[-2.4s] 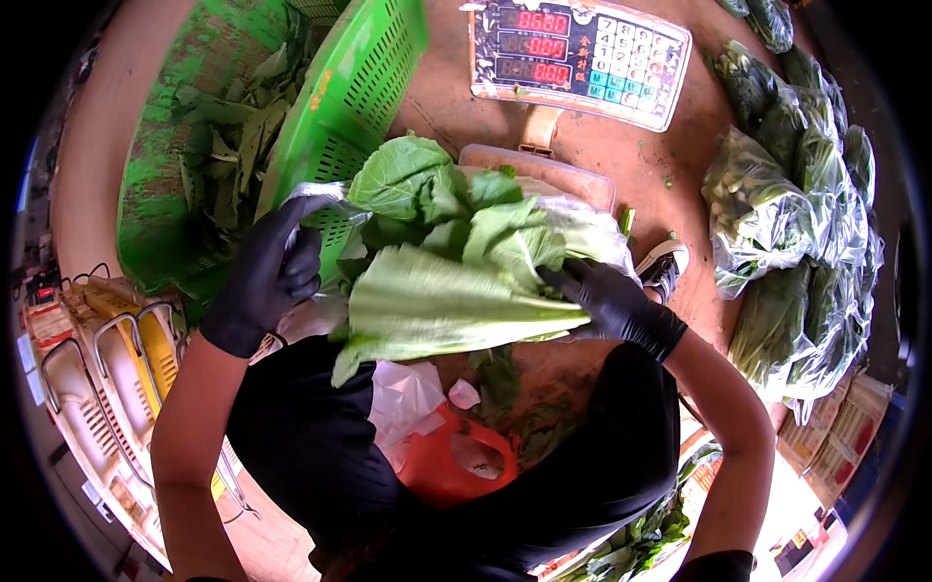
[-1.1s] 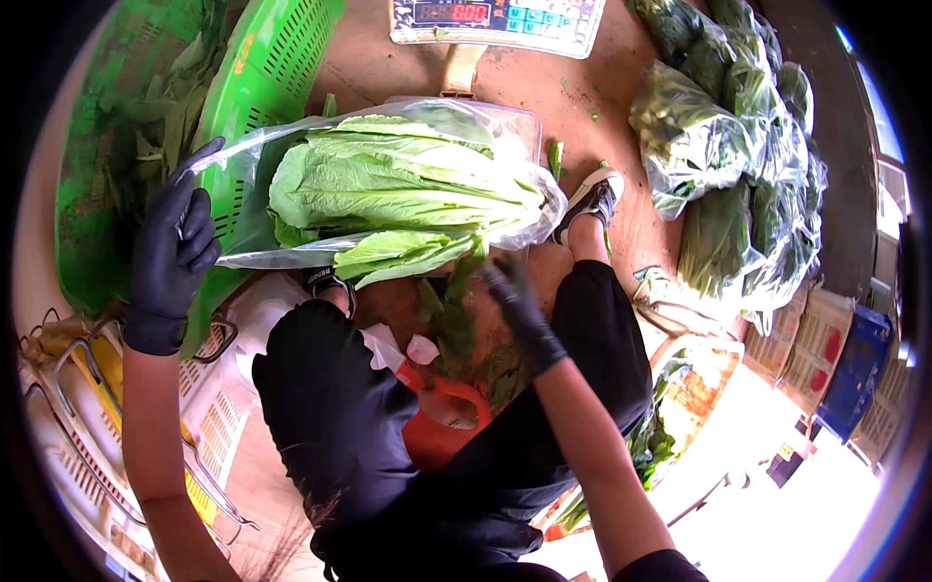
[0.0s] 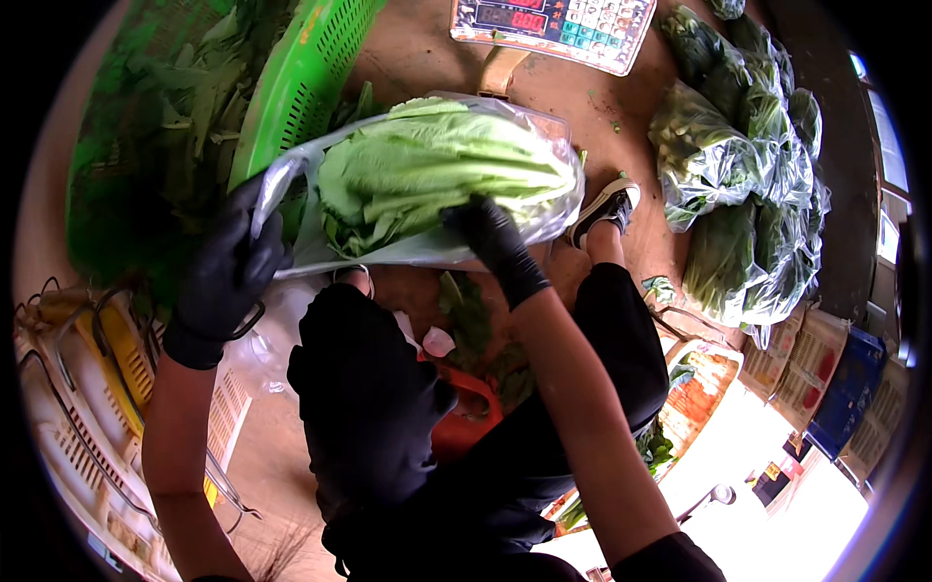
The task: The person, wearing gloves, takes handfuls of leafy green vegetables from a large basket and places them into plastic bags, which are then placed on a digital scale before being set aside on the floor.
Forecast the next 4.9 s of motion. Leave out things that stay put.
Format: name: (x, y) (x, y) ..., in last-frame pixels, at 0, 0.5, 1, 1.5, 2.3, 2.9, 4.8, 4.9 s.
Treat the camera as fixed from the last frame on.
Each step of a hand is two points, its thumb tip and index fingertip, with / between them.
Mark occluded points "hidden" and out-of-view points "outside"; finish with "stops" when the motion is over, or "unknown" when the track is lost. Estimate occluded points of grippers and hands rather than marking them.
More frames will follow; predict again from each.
clear plastic bag: (430, 182) (411, 185) (563, 233) (673, 237) (530, 223) (521, 235) (521, 245) (515, 241)
bunch of leafy greens: (430, 175) (412, 180) (487, 196) (485, 212) (481, 198) stops
bunch of leafy greens: hidden hidden hidden hidden (638, 485) (622, 465) (643, 464) (642, 469)
left hand: (245, 218)/(266, 184) (194, 188)/(230, 161) (227, 192)/(247, 132) (506, 261)/(548, 217) (463, 195)/(500, 154) (379, 252)/(407, 196) (377, 313)/(397, 257) (366, 305)/(386, 248)
right hand: (475, 194)/(460, 197) (550, 230)/(560, 227) (740, 298)/(702, 217) (729, 309)/(690, 220) (600, 527)/(619, 526) (585, 498)/(623, 490) (619, 497)/(616, 485) (618, 499)/(614, 486)

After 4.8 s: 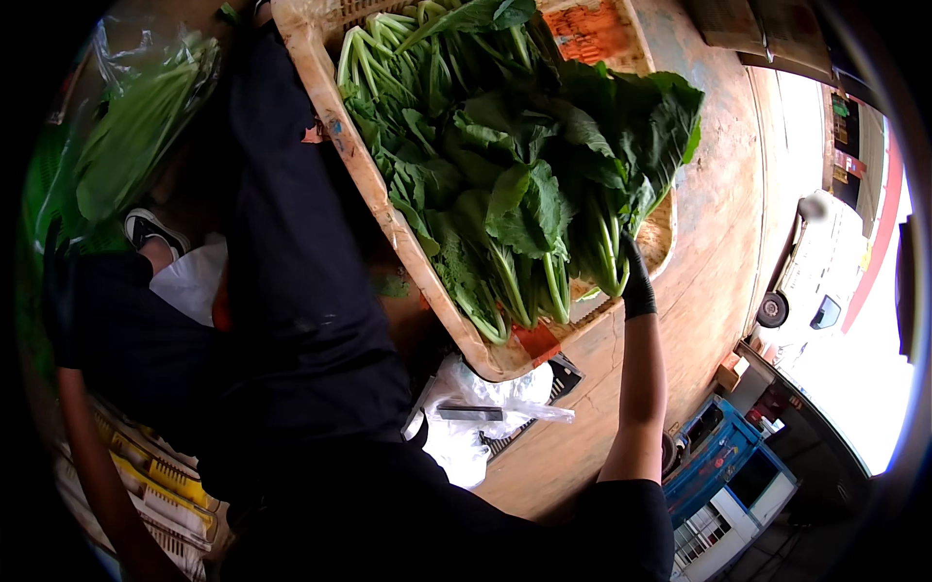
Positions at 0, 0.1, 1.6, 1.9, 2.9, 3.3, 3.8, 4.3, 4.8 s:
clear plastic bag: (131, 131) (134, 132) (91, 151) (102, 142) hidden hidden (48, 180) (43, 193) (67, 169)
bunch of leafy greens: (619, 167) (622, 174) (614, 240) outside (162, 161) (176, 193) (152, 171) (163, 159) (106, 181)
left hand: (60, 264)/(53, 236) (59, 265)/(52, 237) (43, 243)/(32, 236) (63, 210)/(61, 219) unknown
right hand: (620, 234)/(610, 222) (619, 238)/(608, 225) (478, 358)/(490, 311) (153, 143)/(172, 91) (148, 93)/(115, 92) (145, 102)/(125, 102) (143, 114)/(120, 100) (176, 76)/(193, 69) (112, 95)/(114, 100)

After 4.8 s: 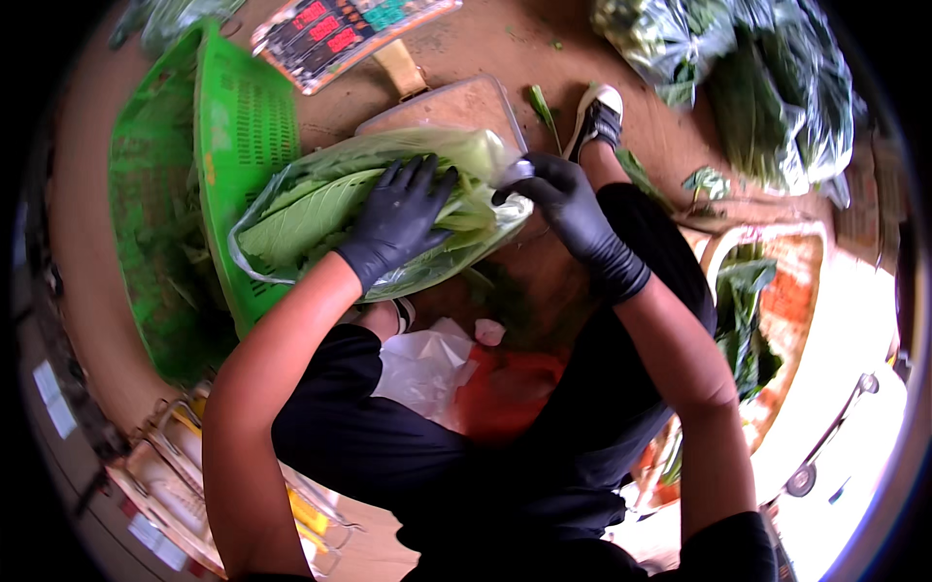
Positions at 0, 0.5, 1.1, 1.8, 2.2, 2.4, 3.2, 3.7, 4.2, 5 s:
clear plastic bag: (382, 211) (414, 193) (510, 174) (479, 153) (442, 180) (412, 201) (434, 198) stops
bunch of leafy greens: (364, 207) (366, 212) (491, 173) (486, 162) (459, 190) (406, 203) (418, 199) stops
bunch of leafy greens: hidden hidden hidden hidden hidden hidden (719, 412) (709, 417) (706, 423) (720, 456)
left hand: (444, 230)/(452, 175) (490, 241)/(505, 209) (465, 278)/(472, 230) (328, 214)/(338, 224) (243, 253)/(287, 235) (244, 267)/(262, 248) unknown
right hand: (515, 184)/(503, 185) (535, 205)/(496, 189) (691, 115)/(653, 100) (459, 213)/(412, 176) (424, 224)/(397, 206) (429, 232)/(392, 191) (718, 449)/(731, 433) (696, 463)/(713, 454) (670, 462)/(712, 452) (707, 515)/(710, 491)

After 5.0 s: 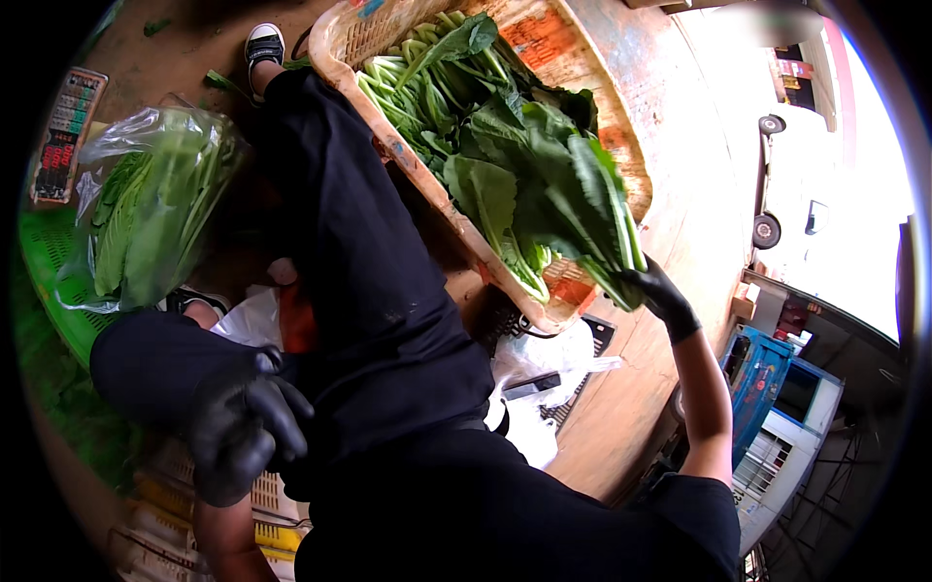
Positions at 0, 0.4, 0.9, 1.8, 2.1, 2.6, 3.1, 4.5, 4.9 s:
clear plastic bag: (157, 204) (157, 204) (157, 185) (122, 228) (120, 240) (110, 242) (151, 208) stops
bunch of leafy greens: (575, 204) (515, 76) (81, 263) (125, 237) (147, 243) (126, 240) (96, 239) (144, 217) (144, 217)
left hand: (266, 443)/(274, 392) (113, 338)/(81, 324) (65, 316)/(65, 304) (49, 333)/(55, 305) (66, 362)/(67, 329) (44, 345)/(46, 316) (116, 235)/(103, 204) (98, 310)/(75, 287) (114, 314)/(95, 288)
right hand: (624, 274)/(612, 251) (546, 237)/(475, 204) (133, 199)/(88, 183) (155, 250)/(114, 266) (156, 240)/(122, 251) (150, 250)/(110, 253) (158, 116)/(160, 105) (557, 222)/(588, 178) (603, 189)/(603, 204)

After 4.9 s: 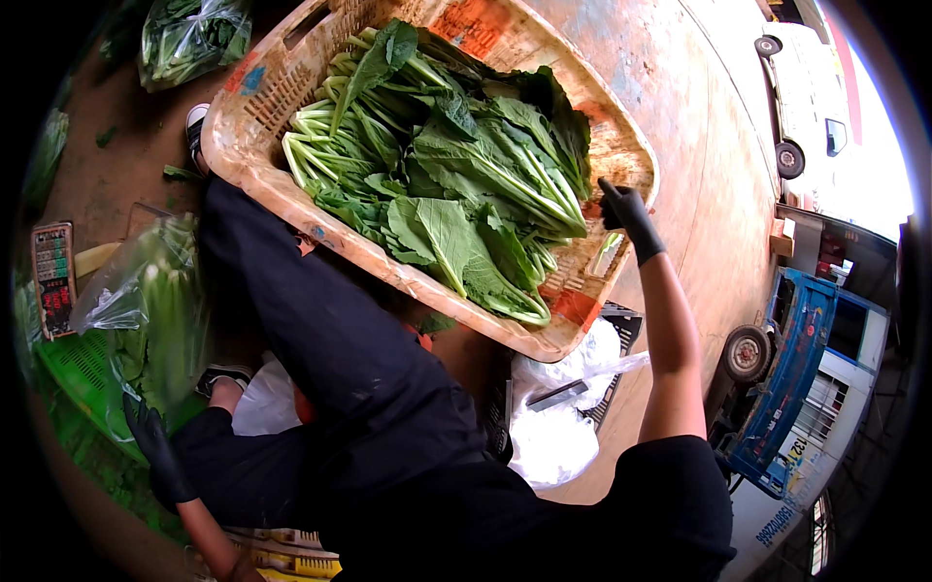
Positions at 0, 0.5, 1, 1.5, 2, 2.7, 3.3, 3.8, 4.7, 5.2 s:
clear plastic bag: (146, 320) (146, 320) (146, 320) (146, 320) (146, 320) (146, 320) (146, 320) (143, 322) (130, 340) (132, 331)
bunch of leafy greens: (495, 167) (493, 160) (514, 166) (528, 202) (580, 172) (250, 403) (216, 407) (190, 301) (162, 296) (194, 271)
left hand: (149, 411)/(128, 394) (154, 404)/(133, 388) (157, 418)/(138, 401) (181, 396)/(152, 371) (221, 392)/(192, 360) (246, 508)/(201, 484) (121, 390)/(129, 376) (107, 413)/(114, 411) (93, 429)/(92, 406) (94, 423)/(91, 394)
right hand: (599, 181)/(604, 196) (552, 230)/(569, 180) (581, 224)/(584, 179) (605, 251)/(611, 204) (651, 254)/(635, 242) (341, 565)/(296, 384) (149, 426)/(149, 407) (143, 302)/(149, 287) (135, 353)/(120, 341) (170, 346)/(152, 341)

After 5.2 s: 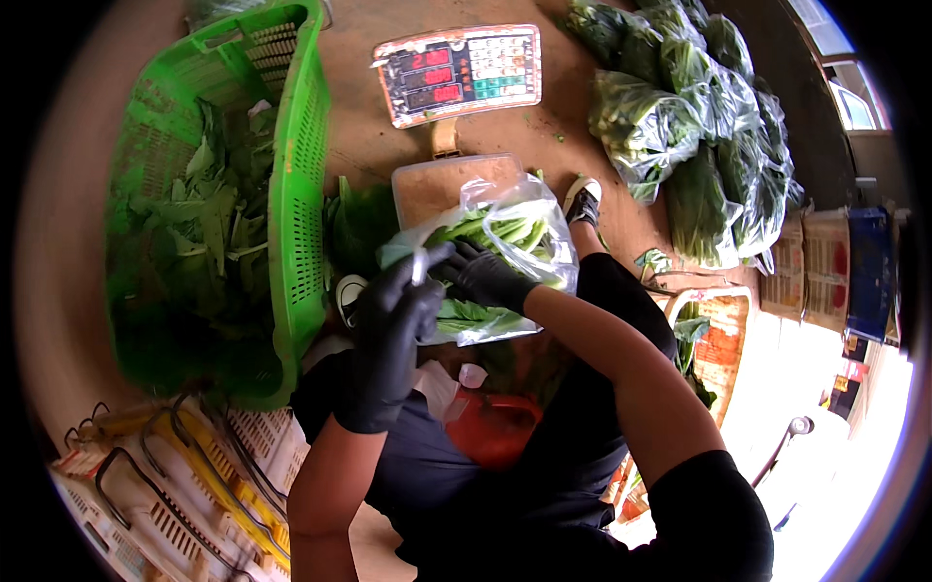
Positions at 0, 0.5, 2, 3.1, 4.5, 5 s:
clear plastic bag: (481, 262) (489, 265) (506, 256) (538, 282) stops
bunch of leafy greens: (481, 262) (485, 263) (514, 249) (542, 286) stops
left hand: (424, 282)/(441, 249) (405, 254)/(431, 235) (536, 283)/(549, 246) (346, 202)/(354, 181) (373, 283)/(375, 256) (392, 306)/(392, 277)
right hand: (446, 296)/(430, 264) (541, 239)/(547, 220) (650, 289)/(596, 278) (638, 504)/(638, 502) (627, 477)/(622, 475) (630, 480)/(627, 477)

